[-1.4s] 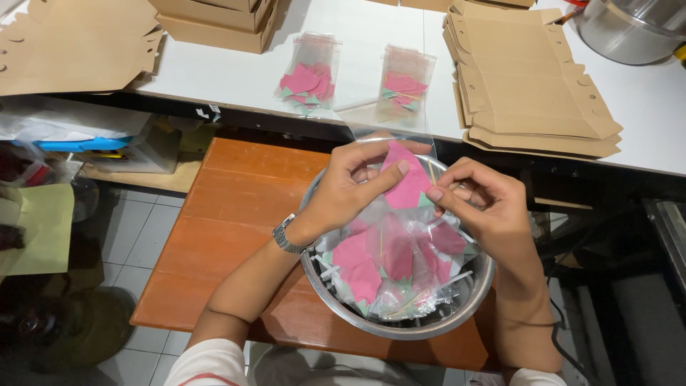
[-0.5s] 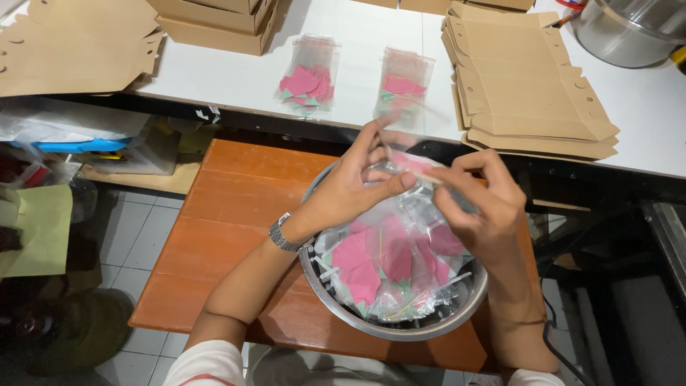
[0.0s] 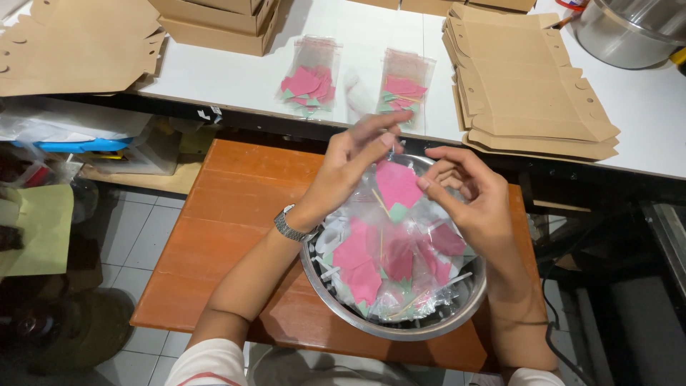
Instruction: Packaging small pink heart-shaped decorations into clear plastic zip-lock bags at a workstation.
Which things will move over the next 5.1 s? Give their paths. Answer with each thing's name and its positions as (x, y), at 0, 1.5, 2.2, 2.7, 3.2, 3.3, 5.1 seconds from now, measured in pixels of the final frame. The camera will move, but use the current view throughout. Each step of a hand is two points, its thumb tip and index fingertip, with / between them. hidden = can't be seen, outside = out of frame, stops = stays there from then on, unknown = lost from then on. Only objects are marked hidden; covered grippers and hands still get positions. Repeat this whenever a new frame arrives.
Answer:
clear bag with pink paper cutout: (392, 172) (400, 85) (395, 63) stops
left hand: (392, 138)/(408, 114) (394, 77)/(390, 29) (368, 259)/(371, 227) (360, 244)/(363, 210) (357, 256)/(363, 201) (362, 258)/(369, 204) (364, 253)/(377, 218)
right hand: (421, 182)/(429, 150) (460, 174)/(453, 178) (423, 192)/(421, 195) (445, 177)/(443, 176) (456, 183)/(456, 179) (458, 186)/(457, 181) unknown

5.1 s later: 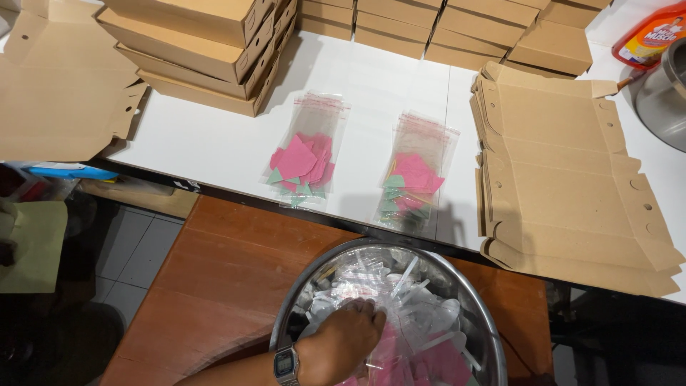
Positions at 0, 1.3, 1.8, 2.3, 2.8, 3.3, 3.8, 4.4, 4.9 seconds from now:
clear bag with pink paper cutout: hidden hidden hidden (345, 347) (388, 375) (431, 366) (434, 360) (425, 347) (409, 365)
left hand: (357, 352)/(376, 310) (364, 376)/(373, 315) (356, 347)/(360, 310) (359, 318)/(371, 297) (400, 357)/(407, 305) (412, 385)/(405, 358) (413, 371)/(408, 343) (412, 331)/(421, 300) (414, 368)/(420, 334)

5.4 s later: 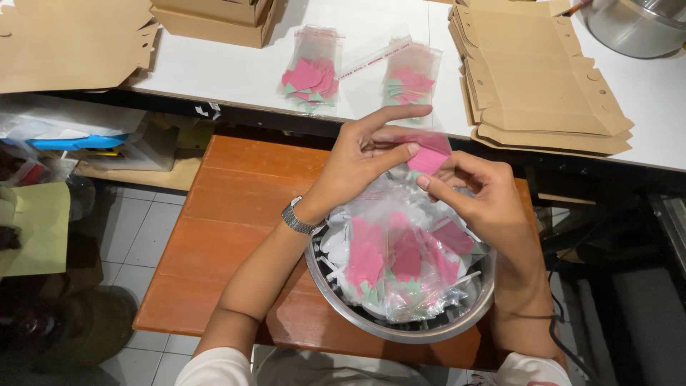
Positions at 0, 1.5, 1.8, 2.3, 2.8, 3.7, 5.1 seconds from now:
clear bag with pink paper cutout: (420, 142) (316, 69) stops
clear bag with pink paper cutout: hidden (401, 230) (410, 216) (432, 154) (430, 148) (433, 144) (411, 74)
left hand: (419, 148)/(429, 112) (391, 242)/(372, 232) (415, 200)/(415, 197) (432, 165)/(439, 133) (434, 170)/(436, 153) (423, 174)/(417, 162) (400, 71)/(392, 42)
right hand: (421, 180)/(437, 189) (472, 169)/(468, 157) (472, 167)/(468, 168) (438, 177)/(442, 178) (440, 192)/(443, 189) (438, 185)/(442, 169) (499, 149)/(493, 141)

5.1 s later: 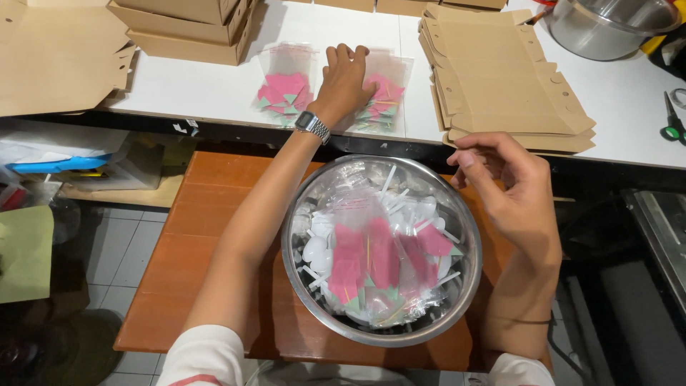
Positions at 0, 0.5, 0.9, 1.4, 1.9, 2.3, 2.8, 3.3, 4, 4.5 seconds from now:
clear bag with pink paper cutout: hidden (379, 239) (379, 237) (388, 222) (430, 187) (418, 159) (407, 156) (405, 157) (398, 170) (387, 174)
left hand: (375, 85)/(365, 57) (381, 248)/(345, 235) (352, 233)/(349, 231) (387, 169)/(401, 165) (405, 203)/(433, 171) (412, 176)/(404, 159) (398, 169)/(397, 153) (404, 175)/(399, 166) (403, 161)/(405, 147) (409, 167)/(407, 151)
right hand: (463, 156)/(458, 149) (455, 163)/(449, 161) (447, 165)/(442, 166) (433, 203)/(421, 181) (439, 169)/(439, 160) (450, 177)/(420, 169) (416, 195)/(420, 195) (434, 181)/(427, 196) (418, 192)/(423, 192) (412, 199)/(413, 199)

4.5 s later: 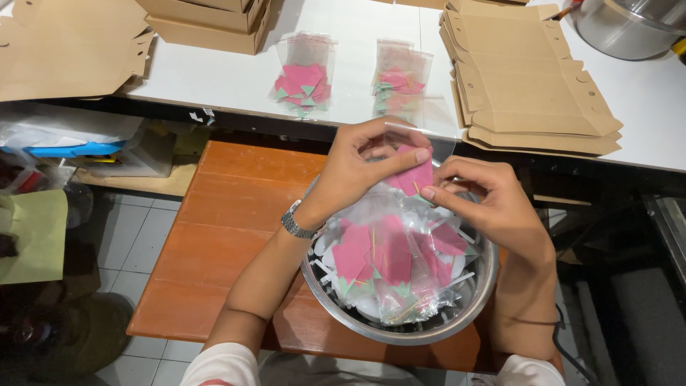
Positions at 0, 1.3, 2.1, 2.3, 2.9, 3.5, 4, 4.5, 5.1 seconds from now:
clear bag with pink paper cutout: (413, 161) (423, 130) (429, 145) (409, 122) (400, 78) stops
clear bag with pink paper cutout: hidden hidden hidden hidden hidden (390, 236) (429, 200) (442, 150) (445, 145)
left hand: (428, 158)/(426, 142) (416, 148)/(421, 135) (414, 156)/(411, 155) (394, 135)/(397, 113) (392, 69)/(383, 36) (366, 258)/(357, 251) (399, 197)/(426, 131) (413, 148)/(385, 77) (424, 188)/(424, 182)
right hand: (428, 192)/(429, 191) (437, 161)/(452, 137) (433, 169)/(434, 165) (462, 149)/(442, 167) (490, 147)/(475, 164) (482, 151)/(471, 172) (482, 152)/(474, 175) (429, 192)/(428, 183) (454, 173)/(453, 191)

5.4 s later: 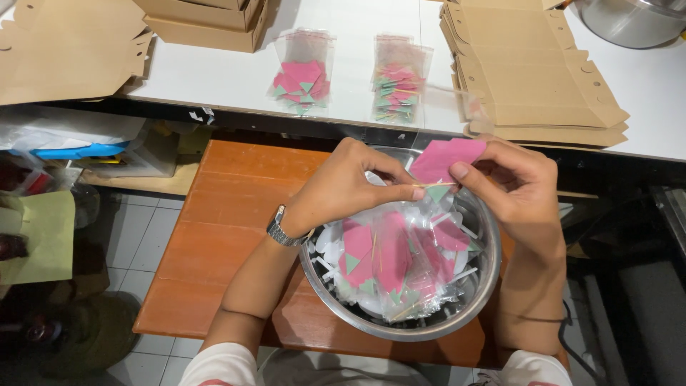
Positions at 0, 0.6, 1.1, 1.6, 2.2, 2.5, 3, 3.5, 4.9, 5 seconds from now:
clear bag with pink paper cutout: (446, 157) (434, 138) (411, 128) (383, 147) (389, 161) (383, 116) (403, 72) stops
clear bag with pink paper cutout: hidden hidden hidden hidden hidden hidden hidden (388, 228) (413, 157) (410, 154)
left hand: (422, 197)/(422, 183) (449, 180)/(441, 118) (412, 139)/(427, 103) (381, 109)/(397, 96) (396, 111)/(405, 103) (392, 106)/(393, 82) (402, 49)/(390, 4) (378, 231)/(363, 223) (419, 147)/(417, 133) (415, 140)/(418, 130)
right hand: (453, 165)/(453, 175) (424, 161)/(425, 146) (456, 187)/(396, 170) (414, 186)/(417, 191) (415, 190)/(413, 194) (433, 180)/(428, 159) (452, 169)/(449, 160) (451, 171)/(449, 173) (424, 172)/(423, 168) (422, 176)/(420, 163)

